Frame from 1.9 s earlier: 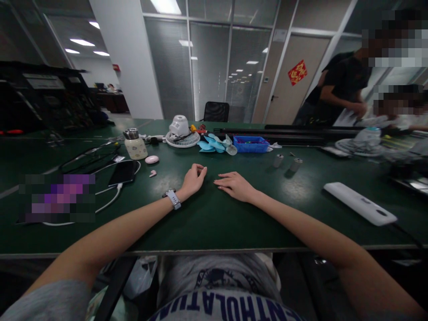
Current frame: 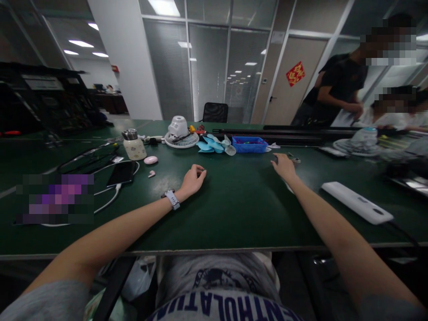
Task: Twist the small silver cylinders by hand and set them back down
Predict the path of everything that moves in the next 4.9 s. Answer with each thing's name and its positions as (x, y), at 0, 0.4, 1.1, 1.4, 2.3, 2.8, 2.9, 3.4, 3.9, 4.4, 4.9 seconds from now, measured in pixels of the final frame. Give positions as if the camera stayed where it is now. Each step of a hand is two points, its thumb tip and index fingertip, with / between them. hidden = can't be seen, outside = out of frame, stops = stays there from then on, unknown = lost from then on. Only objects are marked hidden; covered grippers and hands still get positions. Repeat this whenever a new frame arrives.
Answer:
small silver cylinder: (266, 164) (255, 166) (217, 182) (217, 182) (256, 167) (274, 160) stops
small silver cylinder: (297, 162) (297, 162) (297, 162) (297, 162) (297, 162) (297, 162) (297, 162) (297, 162) (297, 162) (294, 163) (254, 166)
left hand: (206, 171)/(203, 170) (209, 172)/(207, 169) (211, 171)/(202, 162) (211, 181)/(210, 172) (211, 176)/(210, 171) (202, 168)/(202, 168) (202, 169)/(203, 168) (203, 170)/(203, 169) (204, 171)/(204, 170) (201, 174)/(201, 173) (207, 176)/(205, 173)
right hand: (273, 161)/(274, 154) (250, 168)/(247, 160) (216, 190)/(216, 166) (216, 190)/(211, 175) (253, 161)/(257, 149) (220, 184)/(213, 184) (230, 174)/(223, 173) (277, 154)/(273, 150) (276, 153)/(273, 151) (290, 163)/(295, 156) (248, 171)/(250, 158)

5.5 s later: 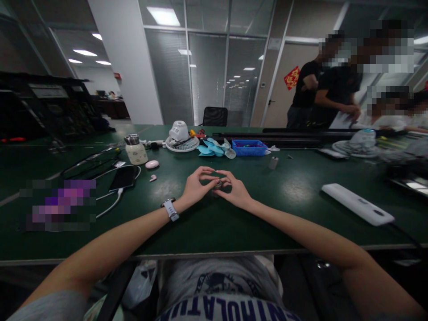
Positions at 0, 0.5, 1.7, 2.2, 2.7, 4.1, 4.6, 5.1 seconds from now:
small silver cylinder: (274, 163) (274, 163) (274, 163) (274, 163) (274, 163) (275, 163) (221, 181) (217, 184)
small silver cylinder: (219, 185) (222, 182) (290, 167) stops
left hand: (218, 179)/(213, 170) (213, 186)/(210, 178) (200, 173)/(204, 179) (199, 174)/(205, 179) (201, 175)/(202, 185) (203, 175)/(203, 185) (214, 178)/(213, 172) (212, 174)/(205, 168)
right hand: (215, 192)/(216, 172) (220, 189)/(220, 168) (223, 188)/(215, 176) (235, 176)/(229, 174) (295, 159)/(291, 155) (271, 163)/(271, 157) (220, 187)/(218, 167) (216, 192)/(216, 168)

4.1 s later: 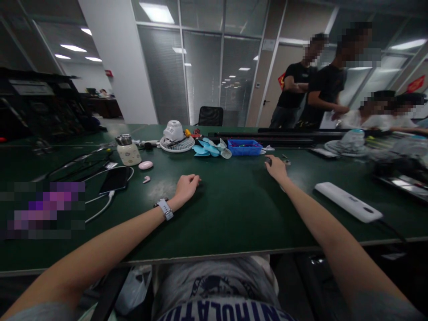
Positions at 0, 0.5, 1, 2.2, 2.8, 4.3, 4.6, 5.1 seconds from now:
small silver cylinder: (270, 163) (216, 183) (212, 185) (269, 163) stops
small silver cylinder: (287, 165) (287, 165) (287, 165) (287, 165) (287, 165) hidden (284, 164) (213, 180)
left hand: (198, 176)/(198, 186) (209, 178)/(209, 173) (207, 175)/(200, 169) (201, 176)/(200, 176) (199, 174)/(198, 176) (199, 177)/(198, 177) (199, 178)/(199, 178) (205, 177)/(203, 174)
right hand: (266, 162)/(265, 156) (216, 187)/(213, 167) (212, 193)/(211, 168) (267, 163)/(270, 155) (207, 196)/(199, 188) (277, 157)/(283, 151) (279, 163)/(284, 159) (210, 187)/(205, 171)

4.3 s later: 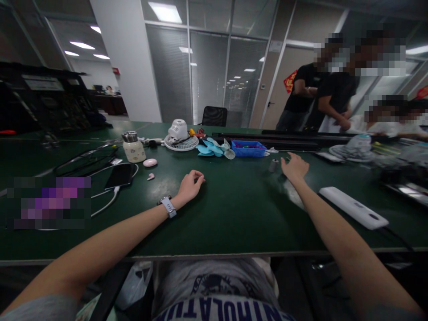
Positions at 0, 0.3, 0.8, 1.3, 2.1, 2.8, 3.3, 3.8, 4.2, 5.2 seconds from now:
small silver cylinder: hidden (289, 167) (218, 180) (216, 186) (247, 172) (293, 170) stops
left hand: (203, 176)/(202, 177) (203, 177)/(202, 177) (209, 177)/(207, 174) (216, 179)/(207, 164) (202, 176)/(200, 174) (202, 177)/(200, 175) (195, 178)/(197, 176) (196, 179)/(197, 176) (197, 180)/(198, 177) (199, 181)/(200, 178)
right hand: (281, 159)/(288, 154) (283, 166)/(288, 162) (213, 187)/(210, 171) (210, 193)/(214, 165) (242, 178)/(242, 165) (286, 168)/(300, 160) (212, 198)/(203, 189) (249, 168)/(245, 162) (296, 162)/(295, 158) (270, 165)/(273, 159)

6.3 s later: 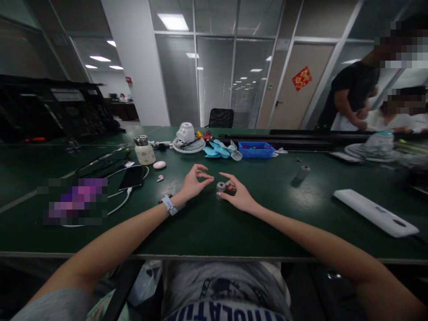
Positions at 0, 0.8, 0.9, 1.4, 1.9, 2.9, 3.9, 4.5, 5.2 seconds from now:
small silver cylinder: (221, 188) (255, 162) (274, 159) (287, 166) stops
small silver cylinder: (303, 172) (303, 172) (303, 172) (303, 172) (303, 172) hidden (301, 171) (235, 178) (223, 186)
left hand: (214, 180)/(207, 171) (207, 179)/(207, 177) (207, 179)/(207, 177) (208, 180)/(208, 178) (206, 178)/(205, 176) (206, 179)/(205, 177) (207, 180)/(206, 177) (215, 180)/(211, 173) (219, 177)/(212, 168)
right hand: (219, 195)/(220, 174) (251, 167)/(254, 156) (268, 161)/(272, 152) (283, 167)/(291, 159) (220, 196)/(212, 185) (293, 161)/(290, 156) (295, 171)/(304, 164) (231, 184)/(234, 164) (219, 196)/(221, 174)

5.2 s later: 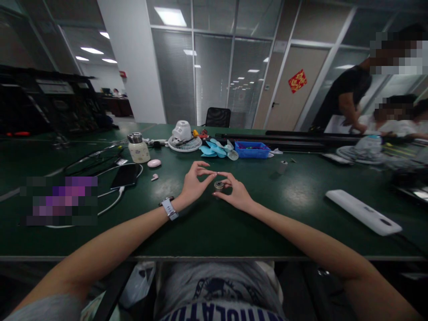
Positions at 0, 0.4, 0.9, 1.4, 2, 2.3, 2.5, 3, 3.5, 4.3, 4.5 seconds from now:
small silver cylinder: (219, 185) (219, 186) (224, 186) (304, 161) (304, 167) (304, 171) stops
left hand: (216, 177)/(209, 167) (212, 190)/(210, 179) (207, 179)/(205, 177) (206, 180)/(204, 177) (197, 181)/(202, 181) (196, 183)/(201, 185) stops
right hand: (215, 195)/(217, 173) (215, 196)/(217, 180) (221, 189)/(221, 179) (295, 160)/(303, 157) (289, 162)/(302, 151) (221, 193)/(213, 184) (215, 199)/(206, 192) (275, 158)/(271, 153) (307, 165)/(306, 161) (285, 161)/(291, 153) (277, 167)/(288, 160)

